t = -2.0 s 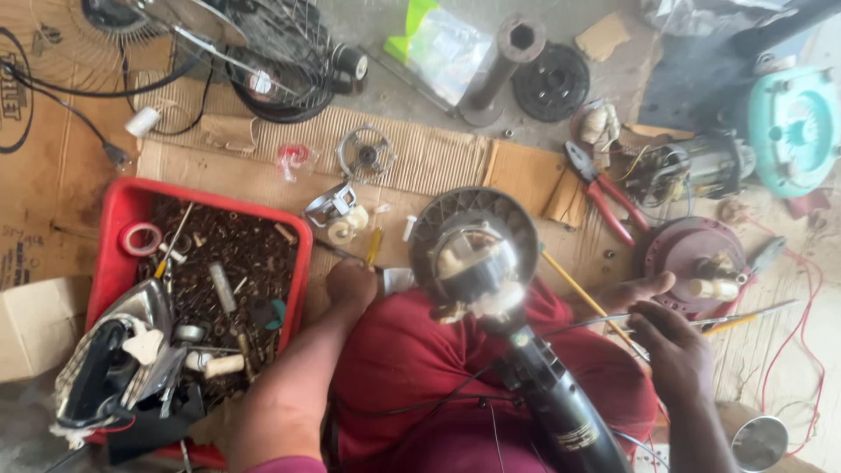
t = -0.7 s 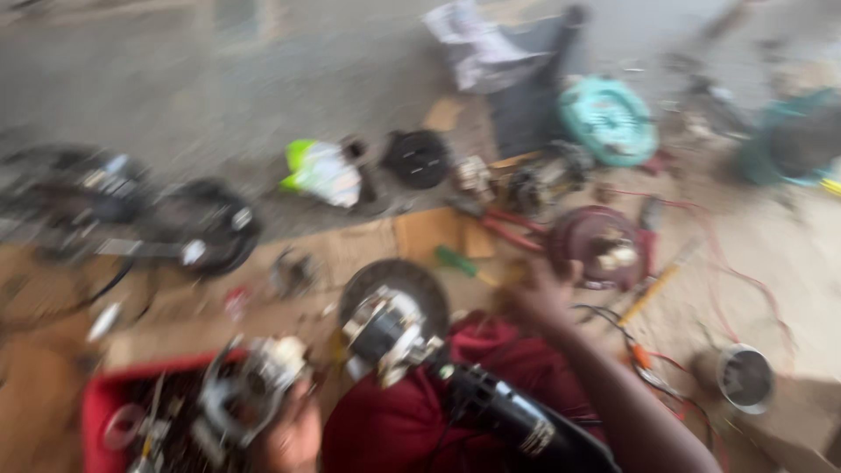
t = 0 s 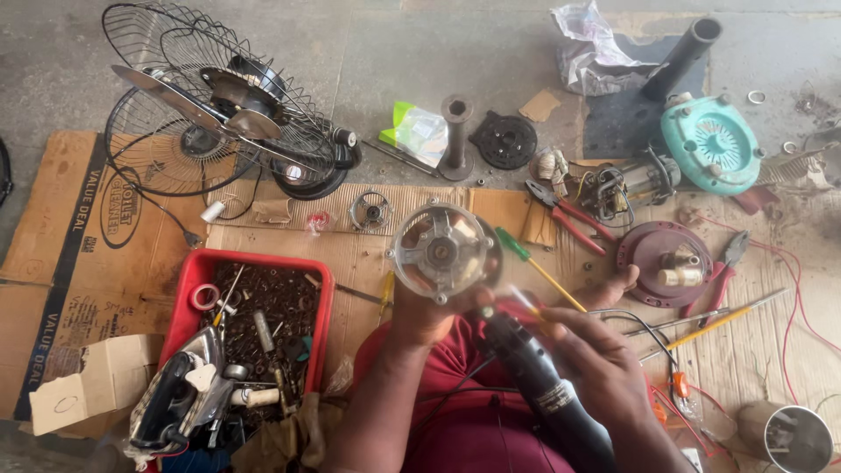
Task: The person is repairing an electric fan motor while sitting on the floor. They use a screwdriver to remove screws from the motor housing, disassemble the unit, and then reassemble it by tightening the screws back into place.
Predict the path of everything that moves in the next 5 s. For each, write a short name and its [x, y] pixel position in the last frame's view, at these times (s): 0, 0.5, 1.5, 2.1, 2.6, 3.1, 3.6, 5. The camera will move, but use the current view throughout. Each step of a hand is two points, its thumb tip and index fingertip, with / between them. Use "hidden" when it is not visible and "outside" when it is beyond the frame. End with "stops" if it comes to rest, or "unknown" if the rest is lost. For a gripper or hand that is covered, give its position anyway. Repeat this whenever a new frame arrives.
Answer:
fan motor on black stand column: [510, 344] [510, 344] [510, 344] [510, 344] [510, 344] [510, 344] [510, 344] [490, 295]
silver metal motor end cover: [442, 251] [432, 245] [446, 256] [466, 270] [443, 232] [420, 219] [419, 232] [362, 277]
small yellow-handled screwdriver: [531, 307] [514, 301] [515, 305] [515, 274] [515, 244] [498, 243] [493, 250] [489, 265]
left hand: [484, 294]/[469, 228] [475, 288]/[461, 233] [491, 276]/[467, 231] [508, 294]/[472, 234] [474, 277]/[454, 221] [446, 266]/[433, 223] [448, 270]/[429, 233] [376, 281]/[366, 277]
right hand: [566, 333]/[551, 311] [535, 326]/[524, 302] [535, 317]/[519, 310] [509, 286]/[491, 282] [493, 270]/[486, 265] [464, 265]/[465, 257] [463, 269]/[463, 269] [456, 279]/[457, 274]

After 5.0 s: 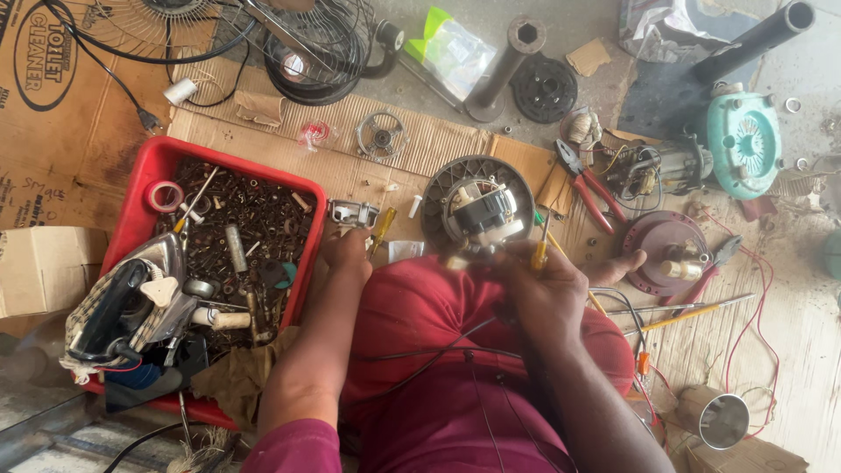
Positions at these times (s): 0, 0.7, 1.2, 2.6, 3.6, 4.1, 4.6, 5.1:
silver metal motor end cover: [351, 217] [366, 233] stops
small yellow-handled screwdriver: [541, 247] [532, 254] [546, 245] [523, 280] [522, 286] [522, 280] [521, 284] [522, 293]
left hand: [368, 226]/[355, 217] [491, 269]/[486, 215] [498, 270]/[501, 225] [521, 253]/[499, 235] stops
right hand: [499, 255]/[499, 248] [510, 255]/[501, 257] [505, 267]/[494, 260] [544, 306]/[538, 283] [529, 310]/[524, 301] [527, 307]/[535, 291] [517, 309]/[526, 284] [519, 307]/[517, 292]

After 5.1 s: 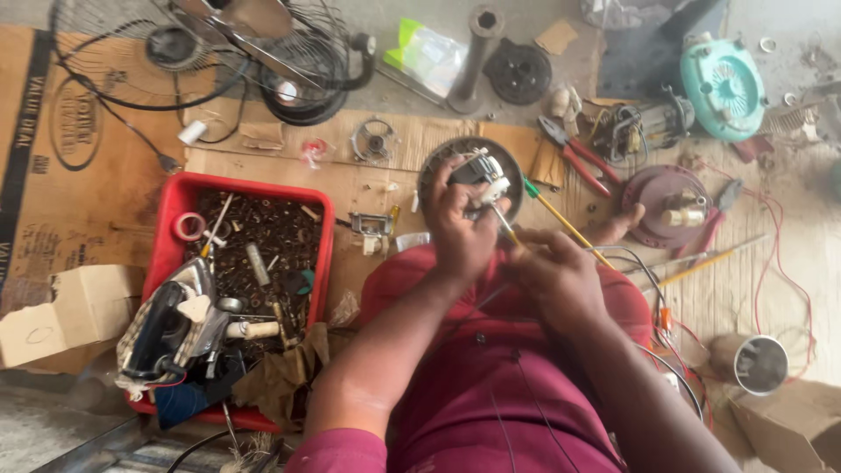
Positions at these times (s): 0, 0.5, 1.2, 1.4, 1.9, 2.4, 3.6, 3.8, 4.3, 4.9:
fan motor on black stand column: [491, 221] [493, 213] [490, 217] [489, 215] [487, 218] [486, 201] [481, 209] [484, 206] [479, 218] [480, 213]
small yellow-handled screwdriver: [514, 239] [514, 226] [509, 233] [506, 226] [504, 233] [504, 222] [494, 217] [498, 219] [493, 231] [496, 230]
left hand: [504, 200]/[482, 193] [507, 197]/[483, 190] [499, 195]/[476, 188] [499, 196]/[477, 190] [497, 194]/[475, 190] [493, 183]/[473, 177] [491, 189]/[467, 184] [493, 189]/[467, 184] [488, 196]/[463, 190] [487, 195]/[462, 190]
right hand: [513, 252]/[509, 240] [518, 254]/[516, 235] [510, 253]/[507, 228] [509, 248]/[506, 226] [510, 253]/[508, 231] [521, 232]/[516, 226] [497, 238]/[499, 220] [504, 238]/[502, 222] [496, 242]/[496, 225] [514, 238]/[504, 230]

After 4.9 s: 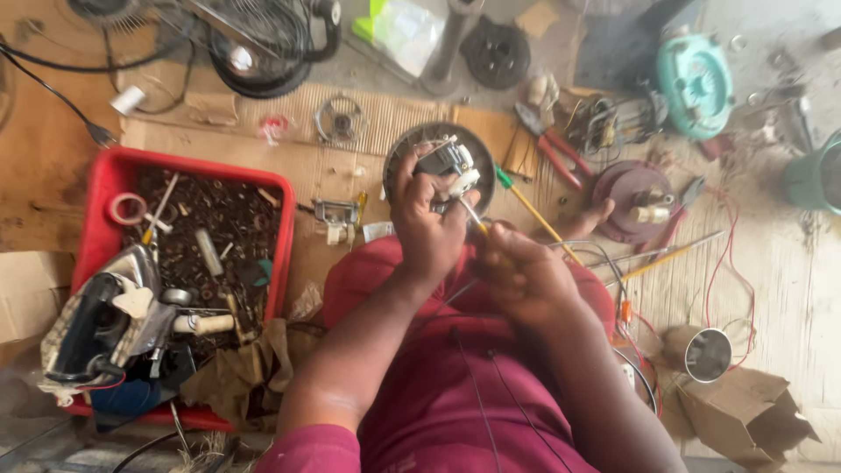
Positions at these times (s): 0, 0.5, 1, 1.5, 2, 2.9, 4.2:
fan motor on black stand column: [467, 210] [463, 213] [459, 220] [457, 211] [461, 213] [490, 260] [509, 238]
left hand: [474, 191]/[450, 186] [472, 195]/[447, 192] [467, 199]/[443, 191] [469, 195]/[446, 188] [470, 195]/[445, 183] [459, 211]/[445, 187] [457, 239]/[448, 220]
right hand: [499, 237]/[489, 227] [485, 244]/[478, 230] [482, 260]/[480, 242] [480, 245]/[477, 228] [494, 232]/[481, 228] [509, 237]/[496, 227] [498, 206]/[509, 196]

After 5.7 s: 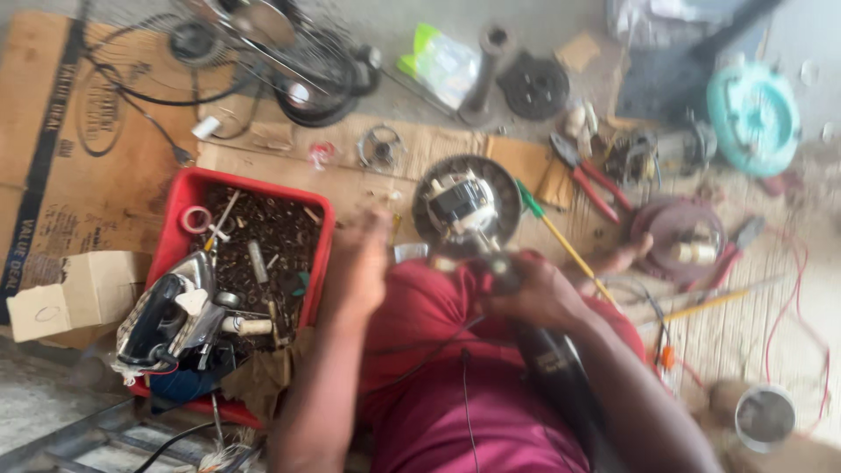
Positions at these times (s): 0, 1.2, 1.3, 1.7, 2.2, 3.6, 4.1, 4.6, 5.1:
fan motor on black stand column: [510, 282] [552, 275] [554, 276] [489, 309] [507, 296] [529, 285] [534, 274] [538, 267] [531, 262]
left hand: [383, 215]/[391, 215] [425, 238]/[416, 222] [416, 237]/[400, 224] [335, 242]/[378, 211] [437, 211]/[428, 194] [468, 207]/[460, 195] [467, 206]/[459, 189] [463, 202]/[459, 189] [475, 207]/[458, 184]
right hand: [484, 307]/[486, 264] [541, 319]/[532, 284] [561, 320]/[532, 284] [520, 270]/[475, 295] [509, 262]/[494, 276] [529, 260]/[511, 273] [534, 252]/[521, 258] [545, 264]/[525, 248] [518, 303]/[526, 259]

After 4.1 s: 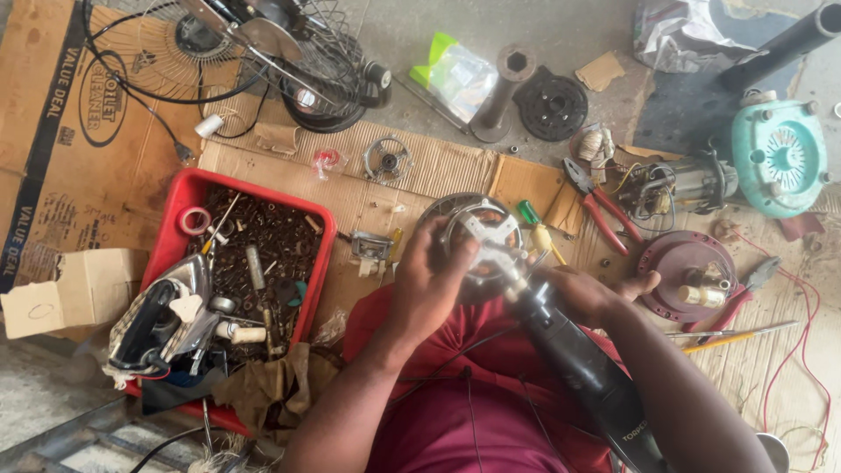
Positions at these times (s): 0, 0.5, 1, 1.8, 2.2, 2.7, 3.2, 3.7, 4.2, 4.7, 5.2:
fan motor on black stand column: [539, 310] [544, 308] [537, 303] [545, 308] [548, 306] [544, 302] [544, 308] [537, 296] [535, 288] [499, 235] [537, 269]
black round plastic cover plate: [552, 106] [552, 106] [552, 106] [552, 106] [552, 106] [552, 106] [552, 106] [552, 106] [552, 106] [560, 110] [590, 171]
left hand: [472, 244]/[464, 221] [468, 238]/[465, 219] [479, 249]/[463, 216] [538, 217]/[506, 197] [528, 214]/[509, 187] [537, 210]/[510, 185] [533, 212]/[504, 186] [532, 222]/[501, 185] [525, 231]/[500, 190] [495, 250]/[484, 226] [503, 235]/[483, 203]
right hand: [541, 279]/[526, 283] [552, 304]/[531, 279] [520, 340]/[531, 291] [565, 286]/[554, 298] [560, 374]/[551, 308] [553, 353]/[550, 298] [573, 270]/[552, 276] [585, 270]/[569, 272] [560, 204]/[561, 203] [552, 128]/[569, 108] [595, 197]/[588, 179]

